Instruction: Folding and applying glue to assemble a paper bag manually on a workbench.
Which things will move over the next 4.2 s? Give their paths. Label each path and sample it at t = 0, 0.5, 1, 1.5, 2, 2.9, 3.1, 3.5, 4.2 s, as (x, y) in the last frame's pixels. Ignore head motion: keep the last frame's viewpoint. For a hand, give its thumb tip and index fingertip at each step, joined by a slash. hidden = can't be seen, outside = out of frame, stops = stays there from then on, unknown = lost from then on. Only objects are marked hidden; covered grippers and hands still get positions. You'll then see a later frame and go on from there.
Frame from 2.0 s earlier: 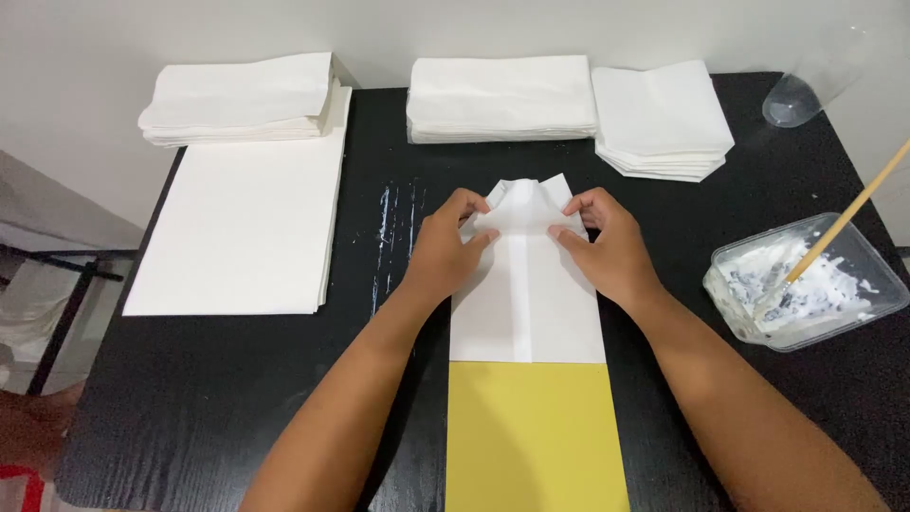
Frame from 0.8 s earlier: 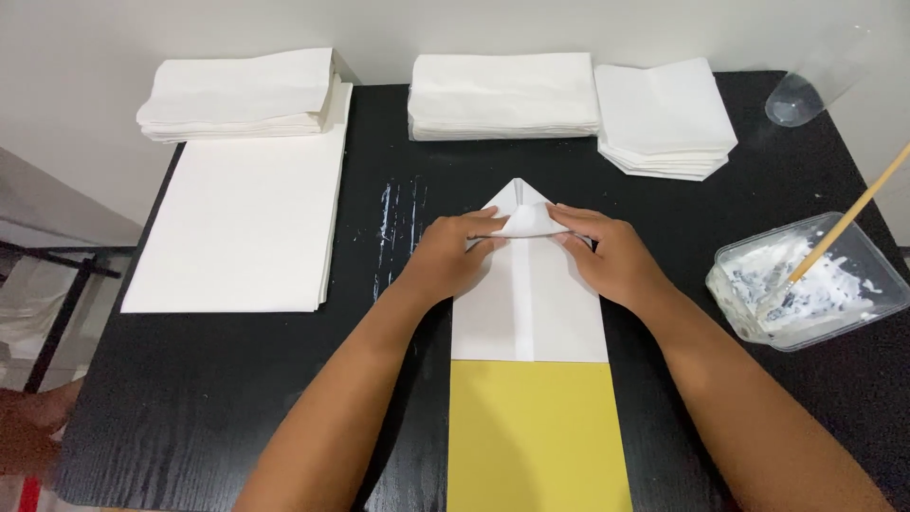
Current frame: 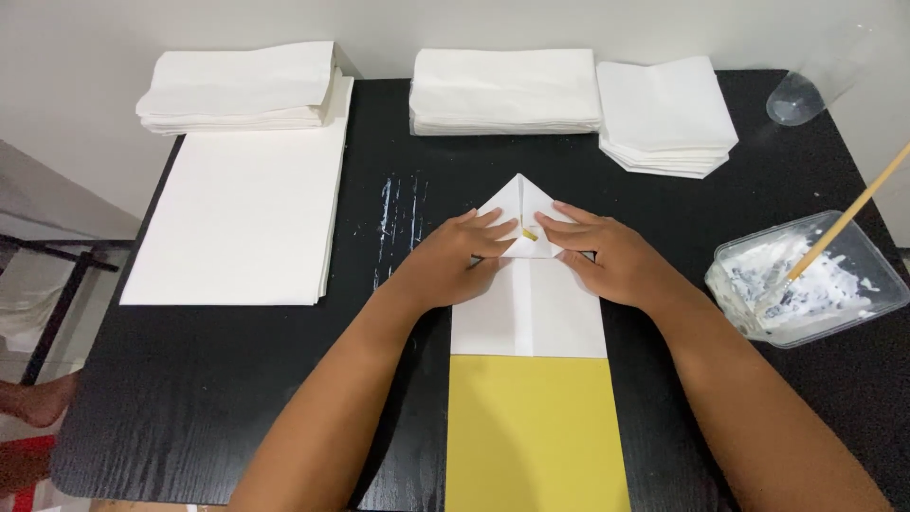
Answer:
left hand: (508, 259)/(524, 245) (520, 291)/(519, 250) (534, 306)/(523, 254) (538, 326)/(520, 279) (492, 308)/(507, 292) (564, 235)/(556, 194) (564, 230)/(554, 187) (562, 228)/(553, 180) (538, 280)/(559, 247)
right hand: (557, 250)/(537, 235) (533, 285)/(530, 235) (526, 298)/(518, 234) (523, 316)/(515, 241) (517, 325)/(511, 270) (516, 339)/(521, 292) (520, 341)/(522, 291) (532, 330)/(531, 285) (569, 257)/(560, 228)

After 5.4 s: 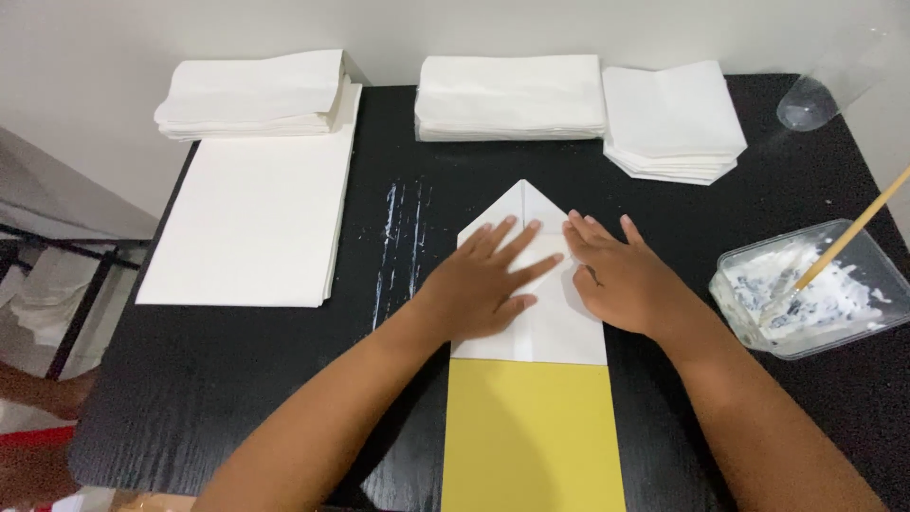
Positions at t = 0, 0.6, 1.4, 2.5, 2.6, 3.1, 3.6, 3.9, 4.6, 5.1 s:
left hand: (538, 298)/(557, 255) (562, 244)/(556, 187) (501, 284)/(521, 253) (493, 263)/(513, 249) (492, 263)/(512, 249) (501, 276)/(512, 262) (506, 276)/(515, 262) (503, 264)/(509, 246) (507, 259)/(513, 253) (516, 268)/(527, 237)
right hand: (579, 264)/(563, 230) (585, 267)/(564, 226) (575, 267)/(560, 225) (529, 269)/(518, 257) (532, 265)/(525, 254) (531, 273)/(528, 267) (529, 264)/(522, 260) (527, 244)/(520, 240) (535, 237)/(532, 222) (559, 251)/(562, 224)

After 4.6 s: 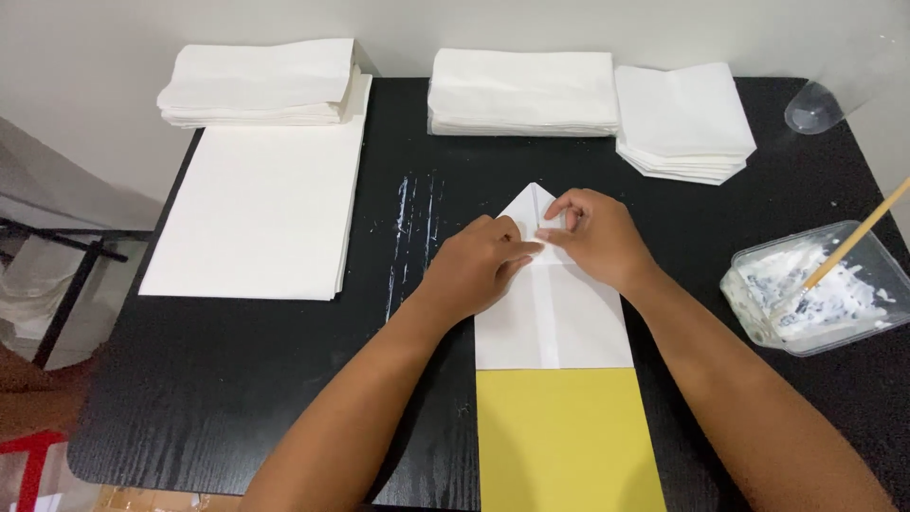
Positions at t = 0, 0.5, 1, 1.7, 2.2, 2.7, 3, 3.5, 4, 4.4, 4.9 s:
white paper bag with yellow card insert: (552, 329) (552, 329) (552, 329) (552, 330) (552, 329) (551, 329) (551, 329) (545, 358) (552, 373) (549, 380) (535, 414)
left hand: (526, 258)/(532, 251) (533, 267)/(544, 236) (557, 296)/(541, 253) (516, 283)/(506, 270) (510, 271)/(501, 258) (540, 290)/(529, 257) (519, 256)/(502, 226) (530, 265)/(492, 216) (543, 270)/(517, 233) (548, 273)/(534, 247) (541, 279)/(529, 272)
right hand: (551, 237)/(547, 221) (576, 250)/(578, 223) (580, 253)/(578, 234) (574, 264)/(562, 264) (574, 266)/(586, 271) (572, 273)/(568, 265) (572, 263)/(588, 235) (550, 283)/(568, 232) (559, 277)/(563, 235) (552, 282)/(555, 240) (527, 321)/(531, 251)

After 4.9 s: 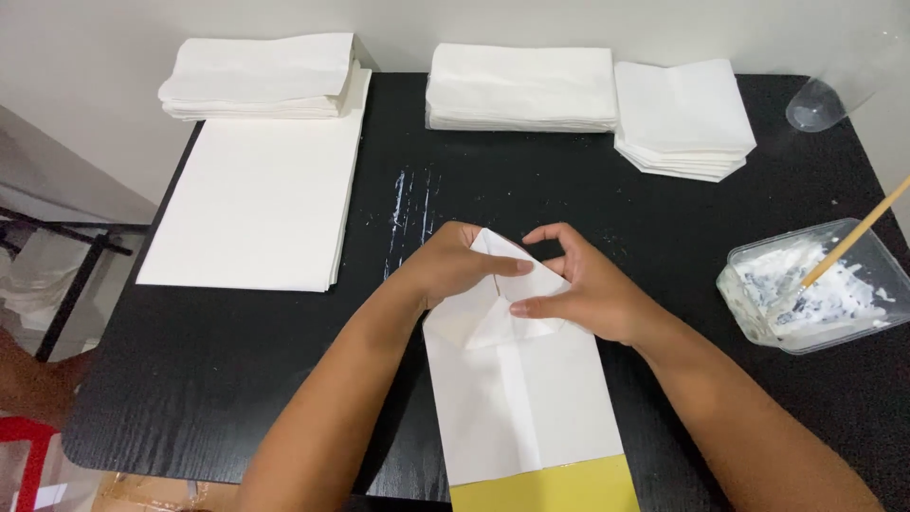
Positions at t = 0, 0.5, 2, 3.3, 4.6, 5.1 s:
white paper bag with yellow card insert: (523, 407) (537, 395) (552, 376) (554, 351) (553, 343) (555, 341)
left hand: (532, 271)/(521, 264) (532, 260)/(529, 244) (530, 252)/(538, 249) (551, 265)/(559, 216) (549, 280)/(547, 249) (514, 274)/(509, 242)
right hand: (518, 314)/(525, 245) (534, 297)/(541, 237) (553, 269)/(563, 219) (570, 228)/(585, 192) (582, 245)/(574, 216) (580, 269)/(586, 220)

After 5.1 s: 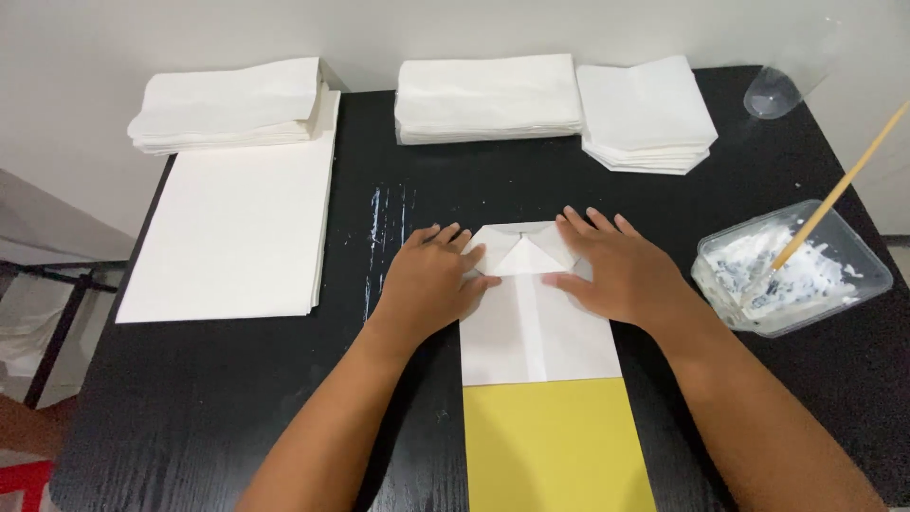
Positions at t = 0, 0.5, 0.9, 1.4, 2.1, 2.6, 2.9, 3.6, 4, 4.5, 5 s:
white paper bag with yellow card insert: (537, 344) (534, 325) (534, 325) (536, 322) (541, 320) (540, 319) (538, 321) stops
long wooden glue brush: (832, 199) (832, 199) (832, 199) outside outside outside outside (669, 162) (645, 180) (631, 189) (623, 195)
left hand: (491, 281)/(485, 251) (498, 272)/(503, 247) (503, 276)/(506, 257) (508, 278)/(511, 257) (509, 280)/(513, 259) (510, 280)/(512, 244) (525, 278)/(522, 244) (563, 331)/(552, 281) (546, 307)/(532, 267) (556, 332)/(520, 270) (564, 342)/(535, 280)
right hand: (555, 271)/(558, 223) (551, 264)/(542, 251) outside outside outside outside outside (675, 150)/(680, 146) (654, 175)/(661, 168) (619, 191)/(626, 185) (610, 202)/(617, 194)

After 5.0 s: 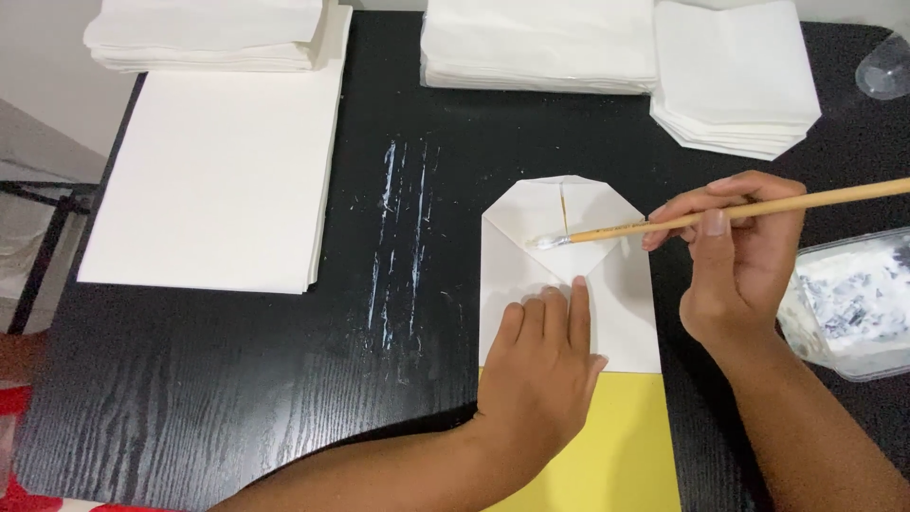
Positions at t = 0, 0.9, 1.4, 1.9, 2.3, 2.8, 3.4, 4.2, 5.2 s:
long wooden glue brush: (746, 210) (757, 227) (777, 234) (786, 242) (794, 241) (797, 240) (790, 249) (809, 244) (817, 200)
left hand: (602, 358)/(579, 282) (603, 359)/(571, 287) (564, 341)/(556, 353) (489, 231)/(572, 256) (529, 268)/(578, 258) (528, 272)/(580, 258) (530, 276)/(577, 237) (530, 274)/(571, 265) (531, 276)/(564, 269)
right hand: (713, 210)/(722, 198) (706, 227)/(716, 216) (729, 230)/(736, 221) (732, 240)/(746, 226) (743, 234)/(758, 226) (753, 237)/(770, 224) (715, 243)/(727, 236) (736, 243)/(748, 238) (793, 179)/(823, 173)

